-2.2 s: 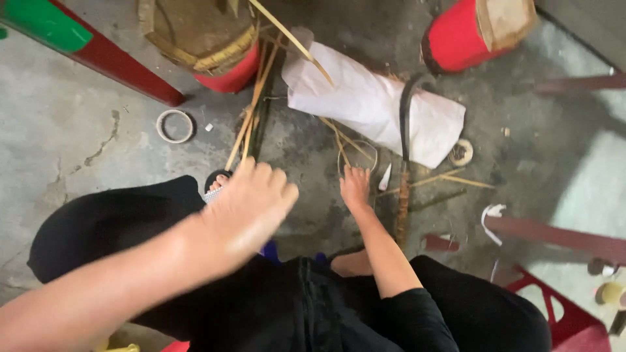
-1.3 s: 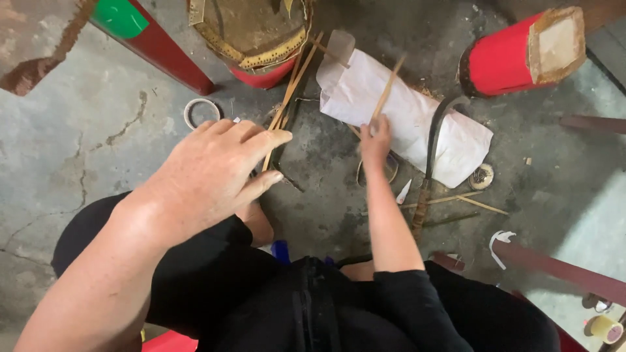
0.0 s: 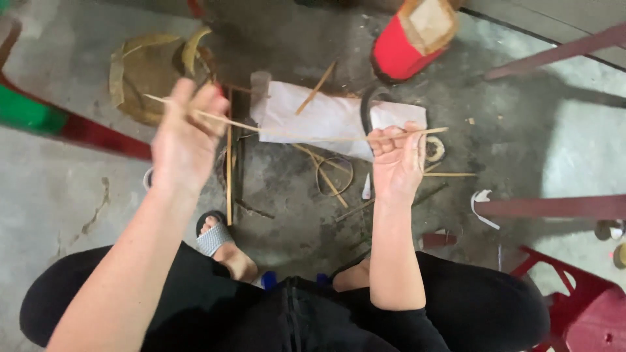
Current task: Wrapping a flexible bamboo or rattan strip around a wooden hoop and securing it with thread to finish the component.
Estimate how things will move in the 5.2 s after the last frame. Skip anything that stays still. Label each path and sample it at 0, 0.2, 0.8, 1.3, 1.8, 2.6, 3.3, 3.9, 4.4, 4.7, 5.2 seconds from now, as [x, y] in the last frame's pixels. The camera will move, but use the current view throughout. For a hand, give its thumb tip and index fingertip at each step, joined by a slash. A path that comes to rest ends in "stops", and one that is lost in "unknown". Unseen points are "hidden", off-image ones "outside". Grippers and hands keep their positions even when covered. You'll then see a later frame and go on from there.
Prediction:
long flexible bamboo strip: [293, 136] [303, 171] [331, 227] [333, 219] [344, 211] [347, 187] [340, 177] [298, 151] [291, 143] [308, 149] [318, 172]
bamboo hoop with purple thread: [335, 176] [335, 176] [335, 176] [335, 176] [335, 176] [335, 176] [335, 176] [332, 173] [350, 142] [320, 154] [322, 173]
left hand: [183, 93]/[209, 89] [157, 74]/[193, 63] [346, 184]/[339, 212] [337, 209]/[331, 226] [334, 206]/[327, 222] [338, 173]/[337, 197] [306, 154]/[309, 176] [260, 146]/[272, 165] [263, 139]/[276, 143] [281, 144]/[293, 150] [291, 150]/[301, 161]
right hand: [418, 134]/[413, 125] [424, 136]/[410, 122] [376, 190]/[366, 191] [360, 215]/[351, 217] [360, 215]/[353, 219] [370, 171]/[353, 167] [376, 161]/[362, 168] [341, 181]/[348, 180] [374, 143]/[374, 145] [349, 146]/[351, 150] [347, 150]/[347, 135]

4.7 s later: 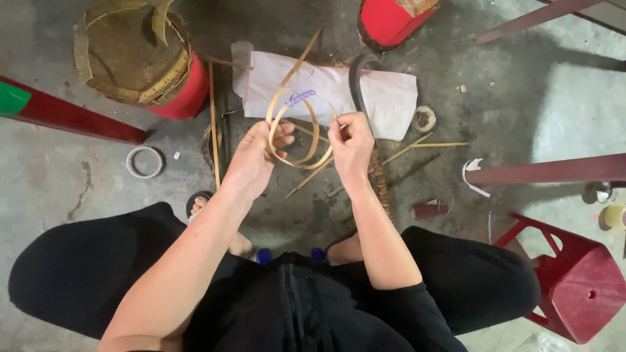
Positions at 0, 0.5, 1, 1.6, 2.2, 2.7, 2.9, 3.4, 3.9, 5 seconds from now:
long flexible bamboo strip: [291, 127] [304, 151] [312, 150] [298, 129] [321, 138] [302, 120] [298, 121] [291, 129] [281, 126] [292, 133]
bamboo hoop with purple thread: [304, 131] [308, 152] [317, 151] [299, 129] [325, 137] [304, 120] [300, 120] [296, 129] [286, 125] [314, 139]
left hand: [262, 122]/[276, 129] [272, 128]/[285, 140] [290, 134]/[305, 145] [255, 117]/[268, 125] [291, 138]/[309, 143] [265, 123]/[282, 129] [268, 124]/[285, 128] [268, 125]/[287, 127] [270, 128]/[289, 127] [276, 134]/[290, 144]
right hand: [335, 121]/[338, 125] [334, 126]/[333, 109] [346, 120]/[342, 100] [342, 129]/[325, 110] [350, 124]/[340, 111] [288, 161]/[293, 149] [289, 156]/[293, 153] [295, 152]/[294, 153] [292, 154]/[292, 159] [330, 140]/[325, 138]

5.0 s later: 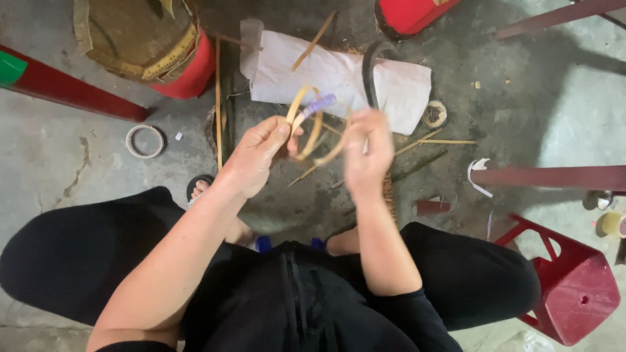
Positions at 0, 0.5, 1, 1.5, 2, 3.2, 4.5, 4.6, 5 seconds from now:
long flexible bamboo strip: [304, 121] [321, 153] [323, 155] [330, 153] [341, 154] [365, 77] [374, 70] [373, 74] [368, 79]
bamboo hoop with purple thread: [329, 129] [324, 157] [326, 159] [331, 157] [341, 160] [365, 75] [373, 70] [373, 74] [368, 79]
left hand: [287, 121]/[301, 132] [294, 130]/[304, 143] [300, 134]/[310, 146] [296, 133]/[305, 147] [316, 127]/[318, 149] [301, 53]/[322, 58] [301, 51]/[318, 56] [302, 55]/[318, 59] [300, 60]/[316, 65]
right hand: [344, 131]/[339, 129] [352, 116]/[336, 103] [363, 115]/[344, 107] [368, 116]/[349, 105] [371, 129]/[367, 153] [393, 146]/[399, 96] [403, 126]/[406, 114] [407, 121]/[410, 111] [415, 108]/[410, 107]

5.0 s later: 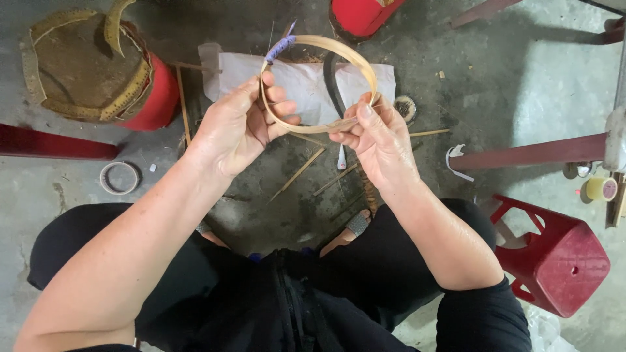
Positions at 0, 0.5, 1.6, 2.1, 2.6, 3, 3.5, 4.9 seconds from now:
long flexible bamboo strip: [319, 84] [317, 73] [325, 74] [365, 14] [336, 15] [290, 11] [296, 57] [303, 70]
bamboo hoop with purple thread: [319, 84] [318, 73] [325, 78] [361, 103] [354, 99] [250, 228] stops
left hand: [252, 76]/[267, 78] [249, 72]/[267, 76] [262, 77]/[282, 80] [249, 66]/[268, 74] [198, 43]/[224, 45] [128, 16]/[152, 9] [296, 100]/[297, 72] [313, 110]/[319, 81]
right hand: [368, 105]/[364, 104] [366, 107]/[354, 83] [363, 110]/[365, 108] [371, 101]/[377, 78] [367, 99]/[378, 62] [351, 139]/[329, 132] [319, 129]/[324, 125] [313, 118]/[311, 111]

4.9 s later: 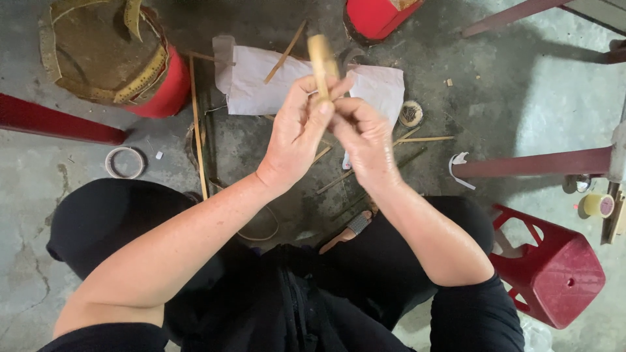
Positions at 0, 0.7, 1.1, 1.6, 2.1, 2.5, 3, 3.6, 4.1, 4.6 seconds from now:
long flexible bamboo strip: [322, 68] [310, 68] [327, 59] [317, 57] [265, 25] [209, 58] [222, 79] [287, 119] [286, 113] [290, 112]
bamboo hoop with purple thread: [257, 223] [257, 223] [257, 223] [257, 223] [257, 223] [257, 223] [248, 201] [298, 57] hidden hidden
left hand: [330, 109]/[338, 80] [324, 94]/[330, 93] [336, 94]/[346, 81] [328, 97]/[338, 83] [281, 64]/[293, 58] [162, 70]/[181, 63] [174, 79]/[190, 75] [256, 102]/[271, 109] [261, 98]/[281, 95] [266, 103]/[285, 99]
right hand: [327, 117]/[325, 110] [321, 113]/[315, 113] [332, 109]/[325, 107] [325, 108]/[321, 103] [314, 95]/[316, 79] [265, 214]/[262, 206] [273, 188]/[271, 174] [340, 106]/[329, 99] [299, 144]/[292, 140] [286, 153]/[282, 152]

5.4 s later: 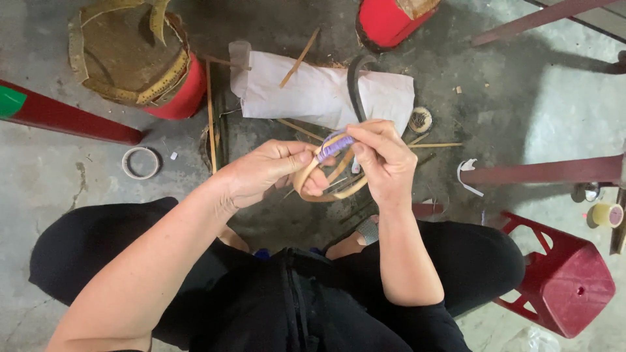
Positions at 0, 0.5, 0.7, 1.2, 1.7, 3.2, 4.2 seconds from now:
long flexible bamboo strip: [325, 173] [330, 177] [328, 176] [327, 177] [325, 182] [334, 177] [323, 154]
bamboo hoop with purple thread: hidden hidden hidden hidden [330, 175] [350, 162] hidden
left hand: [307, 147]/[325, 155] [312, 150]/[331, 156] [308, 148]/[329, 154] [306, 150]/[323, 157] [321, 163]/[336, 168] [322, 159]/[325, 184] [287, 114]/[304, 140]
right hand: [353, 143]/[349, 128] [348, 142]/[345, 130] [348, 139]/[344, 130] [348, 140]/[343, 133] [345, 154]/[344, 139] [345, 152]/[355, 147] [363, 134]/[346, 125]

